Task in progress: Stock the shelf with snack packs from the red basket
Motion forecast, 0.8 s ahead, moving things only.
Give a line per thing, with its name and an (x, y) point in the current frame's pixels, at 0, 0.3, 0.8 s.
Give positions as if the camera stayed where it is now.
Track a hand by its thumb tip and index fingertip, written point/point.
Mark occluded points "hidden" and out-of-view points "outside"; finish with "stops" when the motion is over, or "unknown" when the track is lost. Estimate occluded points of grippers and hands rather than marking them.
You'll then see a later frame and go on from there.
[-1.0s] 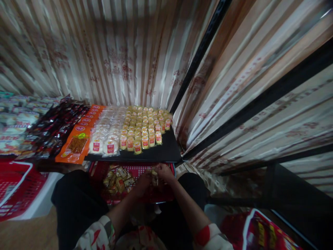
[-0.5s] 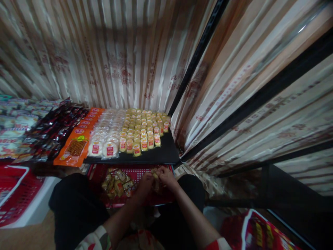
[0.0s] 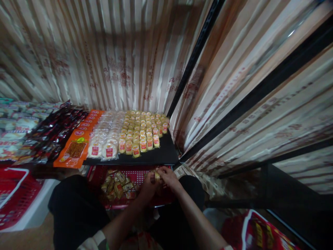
yellow snack pack with red label: (156, 177) (156, 174) (159, 165)
left hand: (163, 179)/(158, 176) (161, 175)/(158, 174) (159, 165)/(159, 163)
right hand: (157, 168)/(158, 173) (158, 165)/(158, 171) (162, 168)/(162, 162)

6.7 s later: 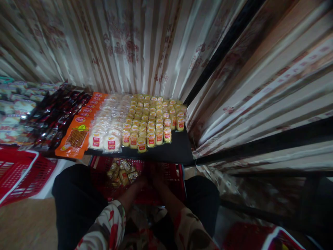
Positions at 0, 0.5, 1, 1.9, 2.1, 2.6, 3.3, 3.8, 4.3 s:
yellow snack pack with red label: hidden hidden (153, 176) (161, 176) (163, 173) (170, 156) (183, 114) hidden hidden

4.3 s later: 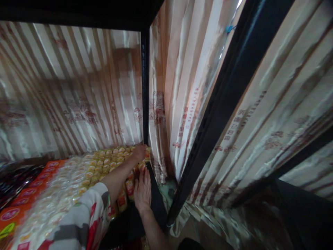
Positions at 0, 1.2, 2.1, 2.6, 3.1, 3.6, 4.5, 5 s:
left hand: (145, 153)/(148, 151) (145, 158)/(146, 157) (128, 184)/(129, 185) (127, 182)/(130, 180) (128, 180)/(130, 179) (133, 159)/(136, 159) (145, 159)/(150, 157) (146, 159)/(149, 160)

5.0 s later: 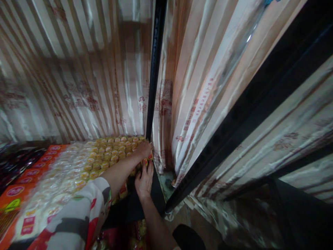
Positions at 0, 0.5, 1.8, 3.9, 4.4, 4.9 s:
left hand: (148, 150)/(150, 151) (148, 150)/(150, 151) (141, 197)/(149, 189) unknown

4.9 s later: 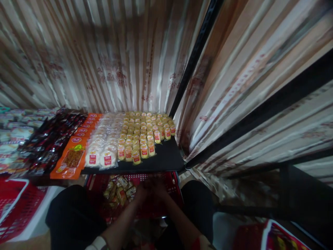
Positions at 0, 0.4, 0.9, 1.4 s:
yellow snack pack with red label: hidden (157, 181) (163, 169) (167, 156)
left hand: (149, 187)/(150, 184) (156, 184)/(158, 181) (160, 171)/(160, 162) (164, 160)/(164, 150)
right hand: (148, 181)/(147, 182) (160, 183)/(158, 178) (165, 176)/(165, 166) (168, 161)/(168, 152)

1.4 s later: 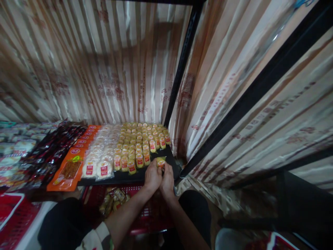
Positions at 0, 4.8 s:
left hand: (158, 168)/(158, 159) (163, 185)/(161, 173)
right hand: (162, 170)/(162, 161) (159, 173)/(154, 165)

